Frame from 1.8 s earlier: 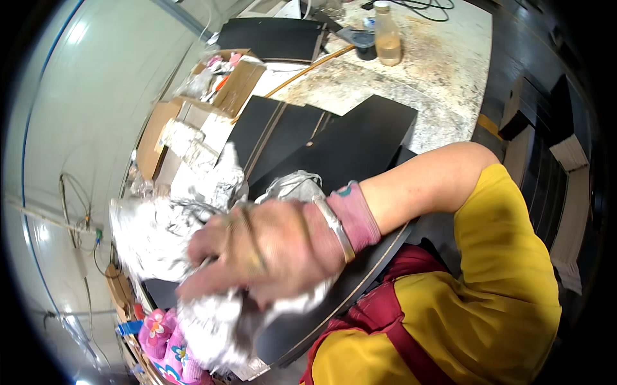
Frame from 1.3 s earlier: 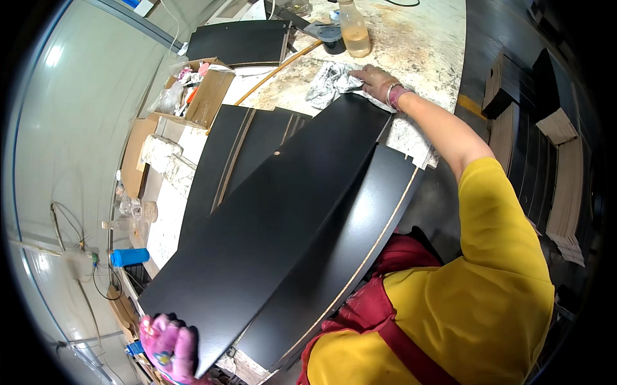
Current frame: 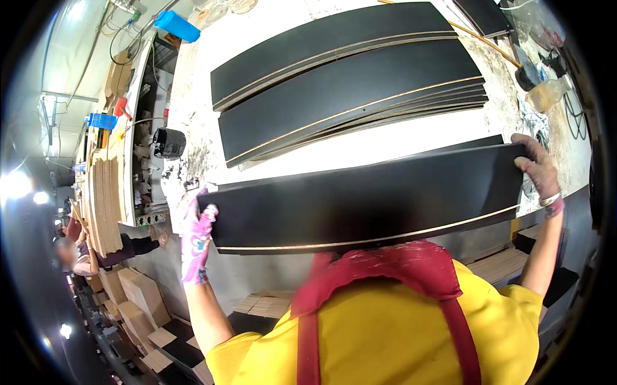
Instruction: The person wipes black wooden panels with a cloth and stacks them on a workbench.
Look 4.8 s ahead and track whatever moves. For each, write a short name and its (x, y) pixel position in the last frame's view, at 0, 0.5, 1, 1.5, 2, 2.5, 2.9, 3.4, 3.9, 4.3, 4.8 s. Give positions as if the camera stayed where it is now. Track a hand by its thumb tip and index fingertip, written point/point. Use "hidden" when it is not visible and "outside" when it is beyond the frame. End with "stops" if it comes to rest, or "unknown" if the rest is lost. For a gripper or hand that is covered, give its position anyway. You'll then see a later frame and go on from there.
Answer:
stained white cloth: (535, 130) (535, 130) (535, 130) (531, 144) outside (504, 69) (505, 123) (318, 9) (515, 126) (437, 29) (505, 93)
long black wooden panel: (371, 200) (396, 196) stops
long black wooden panel: (347, 89) (347, 89) (349, 88) (356, 87) (419, 58) (334, 55) (359, 54) (385, 66) (371, 62) (450, 109) (398, 118)
left hand: (214, 206)/(207, 194) (189, 154)/(191, 147) (207, 130)/(215, 132) (178, 66)/(189, 50) (210, 6)/(231, 1) (160, 53)/(188, 31) (190, 36)/(210, 27) (193, 41)/(216, 34) (202, 62)/(189, 41) (254, 142)/(302, 109) (236, 147)/(310, 131)
right hand: (522, 165)/(517, 140) (504, 118)/(512, 92) (469, 89)/(477, 77) (530, 146)/(534, 136) (376, 55)/(368, 1) (459, 34)/(453, 1) (512, 111)/(512, 100) (232, 59)/(221, 30) (518, 105)/(521, 99) (384, 286)/(265, 164) (511, 107)/(514, 97)

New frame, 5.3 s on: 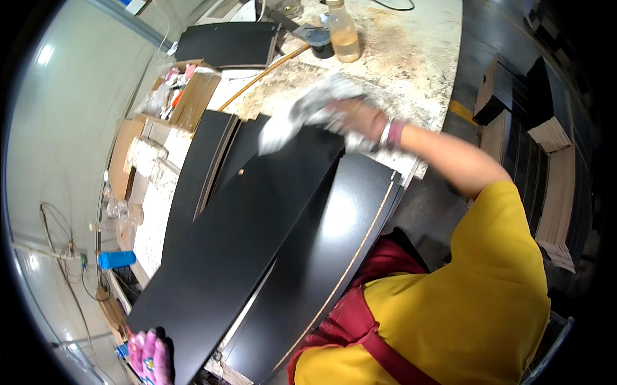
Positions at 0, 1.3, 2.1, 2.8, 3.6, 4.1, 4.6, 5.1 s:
stained white cloth: (310, 111) (372, 82) stops
long black wooden panel: (236, 236) (278, 310) hidden hidden hidden hidden hidden hidden
stack of black wooden panels: (330, 257) (330, 257) (331, 252) (336, 258) (290, 251) (297, 278) (322, 247) (307, 229)
left hand: (156, 340)/(154, 334) (229, 366)/(219, 363) (235, 361)/(239, 352) (213, 340)/(227, 331) (215, 359)/(213, 346) (208, 364)/(205, 349) unknown
right hand: (338, 124)/(327, 113) (332, 163)/(305, 142) (377, 131)/(362, 130) (411, 153)/(409, 159) (347, 121)/(343, 113) (363, 111)/(357, 100) (380, 102)/(369, 86) (370, 104)/(359, 85)

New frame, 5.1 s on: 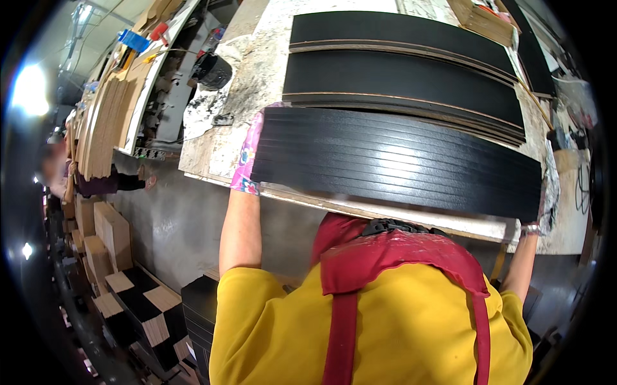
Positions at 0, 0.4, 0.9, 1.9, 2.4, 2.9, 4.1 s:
stained white cloth: (550, 188) (550, 188) (550, 188) (544, 203) (571, 226) (568, 218) (523, 234)
stack of black wooden panels: (403, 159) (405, 165) (412, 167) (460, 179) stops
right hand: (531, 191)/(541, 180) (526, 187)/(537, 174) (517, 187)/(516, 176) (557, 192)/(556, 187) unknown

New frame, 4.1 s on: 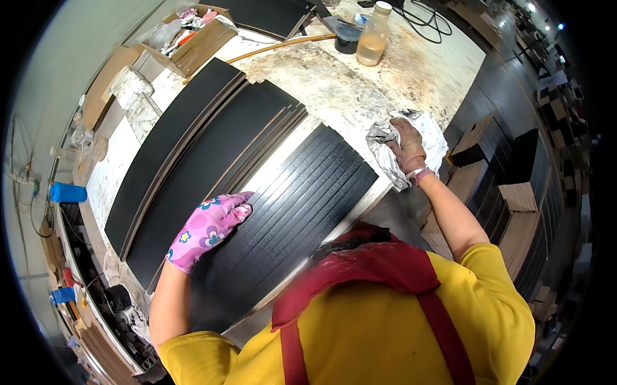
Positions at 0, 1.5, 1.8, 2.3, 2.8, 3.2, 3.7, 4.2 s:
stained white cloth: (405, 146) (441, 56) (408, 31) (401, 48) (377, 106) (364, 117) (364, 122) (360, 125)
plastic bottle of amber liquid: (373, 37) (373, 37) (372, 43) (361, 40) (351, 72) (321, 81) (321, 84) (307, 77)
left hand: (250, 212)/(247, 197) (289, 155)/(281, 161) (304, 155)/(292, 152) (338, 92)/(320, 59) (333, 87)/(350, 43) (330, 86)/(354, 71) (329, 86)/(355, 78) (311, 79)/(345, 70)
right hand: (388, 144)/(390, 124) (445, 14)/(454, 3) (371, 20)/(372, 2) (396, 22)/outside (411, 82)/(398, 75) (395, 92)/(382, 88) (402, 99)/(383, 91) (404, 105)/(383, 96)

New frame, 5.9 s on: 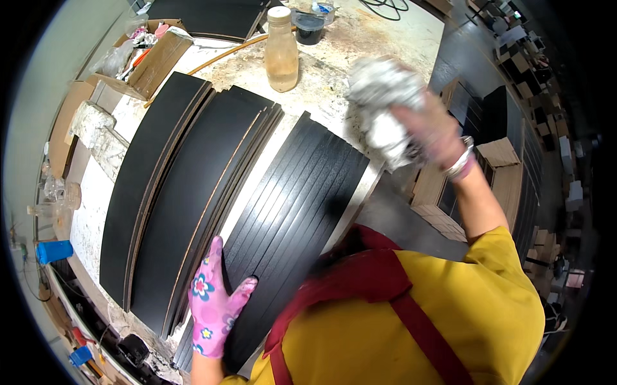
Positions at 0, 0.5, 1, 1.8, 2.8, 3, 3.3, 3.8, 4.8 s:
stained white cloth: (386, 108) (366, 153) (388, 133) (344, 140) (326, 121) (336, 118) (359, 118) (335, 129) (333, 117)
left hand: (256, 281)/(218, 238) (250, 285)/(212, 248) (248, 280)/(212, 241) (239, 279)/(207, 243) (235, 277)/(205, 241) (236, 274)/(204, 238) (239, 278)/(205, 243) (245, 279)/(210, 244) (240, 282)/(211, 246)
right hand: (391, 119)/(379, 101) (351, 161)/(331, 155) (381, 104)/(376, 87) (337, 149)/(320, 143) (335, 141)/(321, 141) (347, 130)/(332, 129) (325, 153)/(320, 140) (333, 136)/(331, 131) (311, 135)/(304, 132)

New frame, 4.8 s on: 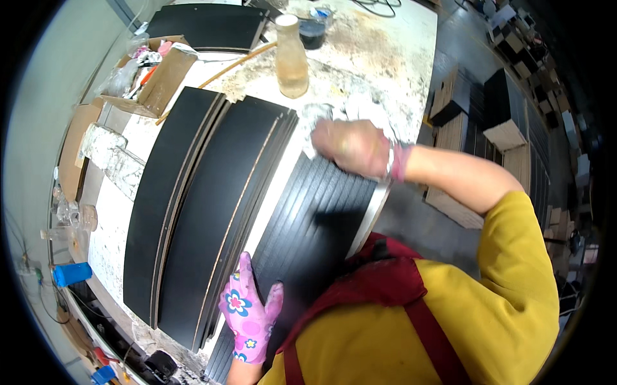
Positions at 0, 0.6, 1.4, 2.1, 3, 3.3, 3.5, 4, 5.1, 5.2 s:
stained white cloth: (347, 117) (375, 126) (365, 147) (358, 141) (390, 138) (361, 130) (392, 133) (377, 136) (315, 119) (315, 119)
stack of black wooden panels: (299, 236) (299, 236) (299, 236) (299, 236) (299, 236) (299, 236) (299, 236) (299, 236) (286, 273) (286, 282)
left hand: (274, 288)/(242, 256) (278, 283)/(240, 250) (274, 285)/(238, 254) (273, 284)/(235, 252) (275, 285)/(237, 253) (273, 286)/(237, 255) (275, 285)/(237, 254) (276, 282)/(237, 251) (231, 334)/(218, 319) (217, 343)/(208, 330)
right hand: (328, 137)/(321, 135) (348, 96)/(347, 96) (348, 178)/(342, 174) (338, 159)/(334, 154) (369, 111)/(371, 112) (351, 163)/(346, 154) (382, 111)/(380, 110) (381, 146)/(378, 138) (342, 112)/(329, 104) (342, 108)/(329, 102)

